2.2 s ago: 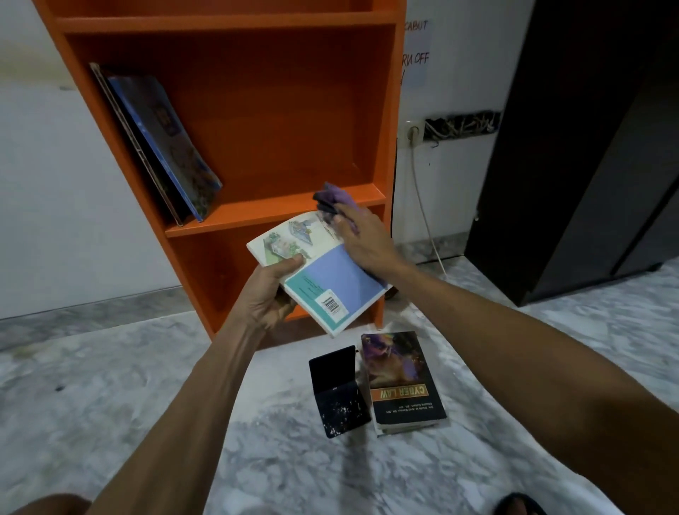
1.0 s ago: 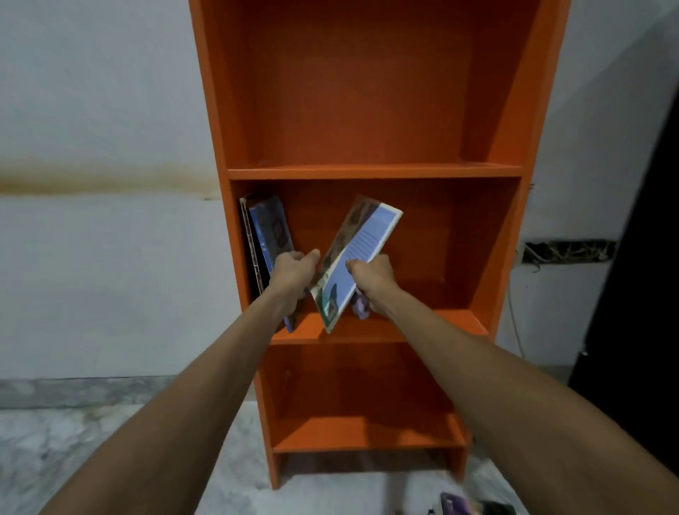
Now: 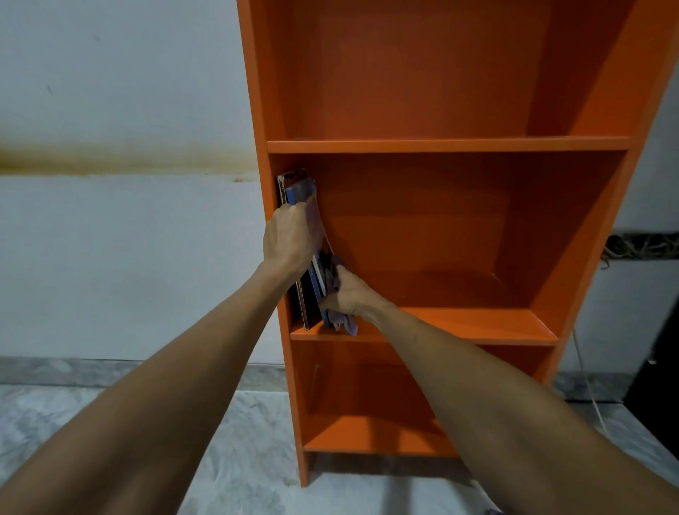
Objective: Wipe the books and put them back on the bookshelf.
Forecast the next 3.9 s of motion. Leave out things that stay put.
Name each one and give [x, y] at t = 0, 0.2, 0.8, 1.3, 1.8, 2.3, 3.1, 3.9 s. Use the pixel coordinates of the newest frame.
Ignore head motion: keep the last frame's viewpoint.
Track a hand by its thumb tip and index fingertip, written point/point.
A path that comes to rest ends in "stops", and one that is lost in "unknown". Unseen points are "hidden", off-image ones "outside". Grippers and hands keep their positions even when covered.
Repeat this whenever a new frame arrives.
purple cleaning cloth: [339, 313] [352, 305] [539, 418] outside outside outside [550, 507] [502, 442]
black Cyber Law book: outside outside outside outside outside outside [543, 459] [529, 477]
left hand: [308, 222]/[304, 207] [314, 231]/[303, 195] [476, 385]/[453, 369] outside outside outside outside outside
right hand: [314, 305]/[333, 264] [343, 293]/[342, 279] [515, 382]/[509, 385] outside outside outside outside/[551, 501] [530, 479]/[512, 419]

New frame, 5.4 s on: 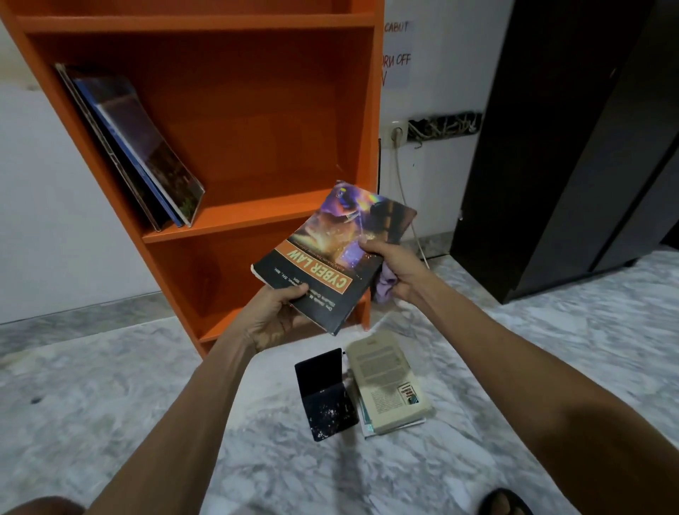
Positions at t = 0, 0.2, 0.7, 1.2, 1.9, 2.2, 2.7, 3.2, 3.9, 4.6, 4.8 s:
purple cleaning cloth: [385, 281] [380, 282] [315, 277] [289, 253] [281, 233] [329, 217] [371, 268] [278, 182] [187, 194] [196, 196] [214, 197]
black Cyber Law book: [334, 255] [332, 245] [285, 298] [320, 291] [325, 284] [287, 294] [235, 204] [212, 99] [95, 126] [92, 119] [85, 115]
left hand: [311, 291]/[312, 280] [293, 255]/[294, 283] [288, 289]/[296, 281] [298, 299]/[306, 287] [303, 285]/[311, 274] [286, 277]/[288, 258] [246, 233]/[251, 218] [221, 174]/[213, 183] [133, 103]/[115, 80] [125, 127]/[93, 88] [136, 134]/[96, 87]
right hand: [351, 245]/[351, 244] [343, 239]/[348, 225] [325, 315]/[315, 274] [306, 262]/[298, 239] [286, 259]/[277, 233] [329, 226]/[325, 217] [366, 217]/[345, 251] [255, 149]/[257, 148] [148, 164]/[157, 162] [184, 193]/[177, 182] [197, 188]/[195, 172]

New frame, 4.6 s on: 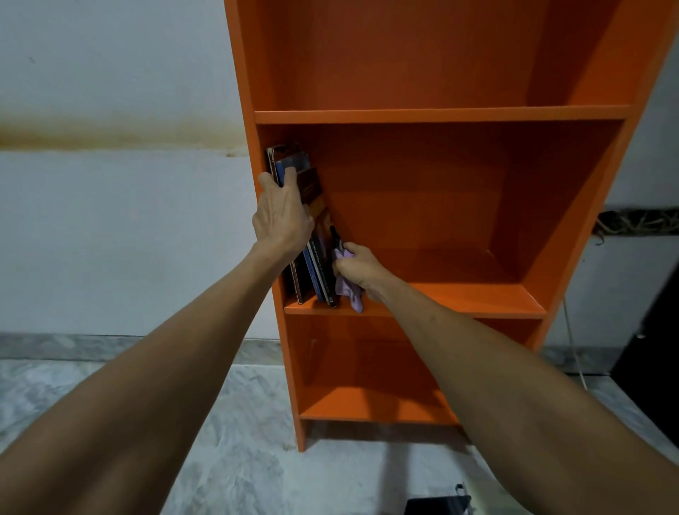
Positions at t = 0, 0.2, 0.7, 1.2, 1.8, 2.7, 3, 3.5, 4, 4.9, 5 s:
purple cleaning cloth: [347, 276] [366, 282] [548, 474] outside outside [510, 457] [560, 399] [492, 431] [557, 398] [495, 423] [486, 431]
black Cyber Law book: [321, 234] [330, 240] [495, 346] stops
thick cream Hukum Telematika book: [488, 497] [488, 497] [488, 497] outside outside [480, 401] [467, 416] [466, 395] [454, 397] [408, 388] [408, 392]
left hand: [305, 207]/[289, 169] [318, 217]/[296, 172] [479, 443]/[459, 429] outside outside [521, 514]/[532, 498] outside/[519, 496] [511, 503]/[516, 484] outside/[511, 478] [432, 392]/[494, 427] [450, 440]/[497, 457]
right hand: [337, 273]/[331, 258] [353, 272]/[352, 252] [531, 444]/[525, 424] outside outside [520, 496]/[501, 446] [557, 419]/[547, 391] [509, 458]/[491, 420] [558, 392]/[542, 384] [523, 494]/[494, 434] [520, 499]/[493, 450]

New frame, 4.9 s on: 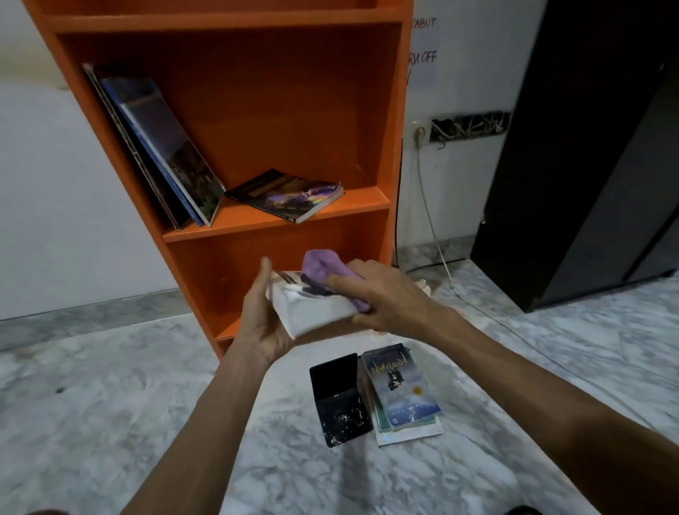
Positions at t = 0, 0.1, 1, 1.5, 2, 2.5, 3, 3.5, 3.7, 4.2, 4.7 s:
purple cleaning cloth: [327, 271] [323, 279] [402, 241] [353, 240] [414, 259] [368, 206] [331, 162] [339, 195] [335, 203] [330, 198] [325, 200]
black Cyber Law book: [285, 195] [285, 195] [285, 195] [285, 195] [285, 195] [285, 195] [285, 195] [285, 195] [285, 195] [262, 194] [263, 202]
thick cream Hukum Telematika book: [316, 299] [314, 304] [344, 307] [324, 304] [307, 205] [300, 162] [283, 166] [280, 175] [281, 176] [269, 182] [264, 186]
left hand: [277, 259]/[328, 275] [298, 291]/[327, 291] [319, 314]/[325, 293] [307, 303]/[317, 280] [295, 223]/[287, 200] [293, 181]/[290, 171] [260, 176]/[262, 192] [284, 197]/[268, 208] [294, 202]/[296, 210] [296, 205]/[293, 215] [281, 204]/[278, 210]
right hand: [350, 313]/[324, 278] [351, 317]/[326, 289] [402, 242]/[397, 236] [351, 257]/[351, 238] [396, 206]/[386, 238] [339, 176]/[337, 182] [299, 156]/[314, 161] [327, 173]/[338, 179] [322, 192]/[341, 191] [317, 190]/[339, 182] [301, 196]/[332, 186]

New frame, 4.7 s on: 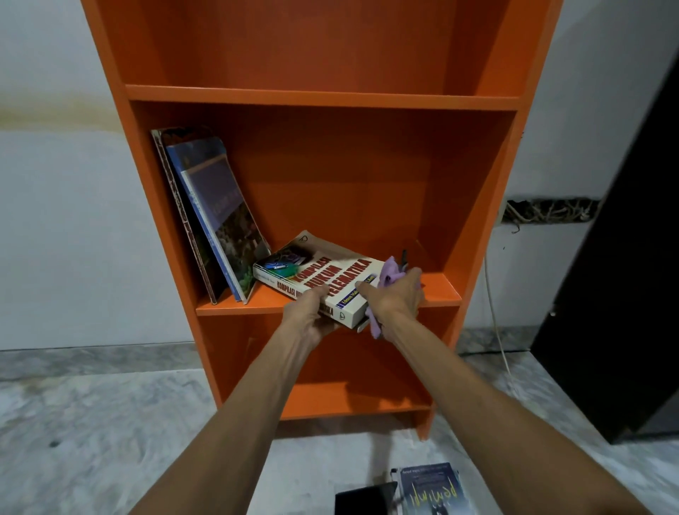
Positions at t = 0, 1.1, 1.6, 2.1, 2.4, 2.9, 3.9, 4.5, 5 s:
purple cleaning cloth: [385, 289] [288, 261] [278, 274] [270, 269] [271, 272] [344, 299] outside outside [534, 430]
black Cyber Law book: [318, 299] [218, 216] [206, 211] [203, 195] [197, 200] [227, 248] stops
thick cream Hukum Telematika book: [321, 275] [233, 223] [207, 238] [198, 236] [187, 238] [366, 404] stops
blue Sang Pemimpi paperback: [433, 492] [433, 492] [433, 492] [433, 492] [433, 492] [433, 492] outside [432, 494] [442, 402]
left hand: [335, 291]/[330, 296] [257, 221]/[223, 216] [256, 228]/[216, 219] [247, 233]/[214, 220] [239, 243]/[214, 221] [296, 300]/[268, 268] outside outside [467, 489]/[465, 449]
right hand: [358, 282]/[394, 273] [286, 272]/[293, 261] [265, 307]/[274, 258] [259, 292]/[273, 252] [275, 303]/[271, 251] [347, 318]/[349, 286] outside outside [520, 441]/[533, 433]

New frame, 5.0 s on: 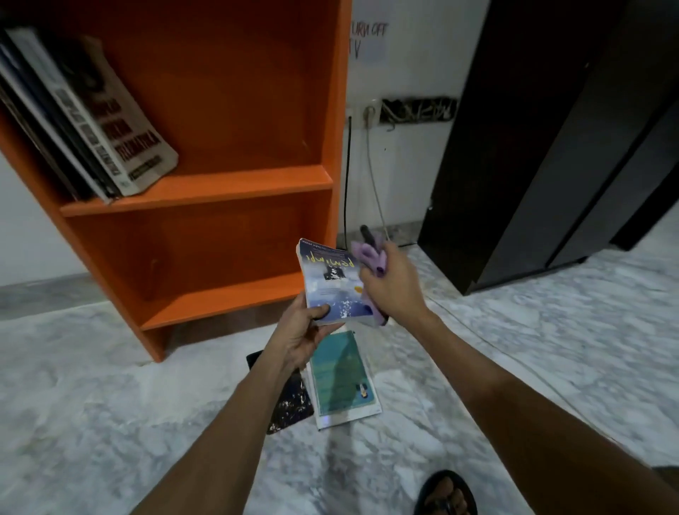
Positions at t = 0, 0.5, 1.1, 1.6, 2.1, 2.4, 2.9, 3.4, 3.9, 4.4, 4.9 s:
purple cleaning cloth: [370, 256] [312, 247] [298, 228] [359, 246] [358, 261] [291, 239] [252, 214] [301, 179] [279, 230] [255, 190] [238, 219]
blue Sang Pemimpi paperback: [339, 284] [323, 249] [330, 239] [317, 267] [314, 241] [276, 263] [309, 238] [275, 248] [254, 244] [260, 234] [277, 232]
left hand: [330, 309]/[329, 284] [317, 292]/[314, 254] [308, 286]/[311, 249] [292, 290]/[300, 249] [282, 250]/[282, 254] [259, 246]/[275, 253] [271, 252]/[279, 239] [262, 254]/[264, 242] [231, 256]/[230, 247] [234, 243]/[231, 230] [237, 240]/[236, 224]
right hand: [361, 265]/[371, 258] [319, 261]/[316, 242] [285, 255]/[276, 227] [358, 248]/[355, 250] [321, 226]/[326, 226] [299, 275]/[283, 252] [251, 236]/[242, 212] [292, 193]/[281, 178] [293, 256]/[278, 242] [265, 212]/[256, 188] [249, 240]/[239, 208]

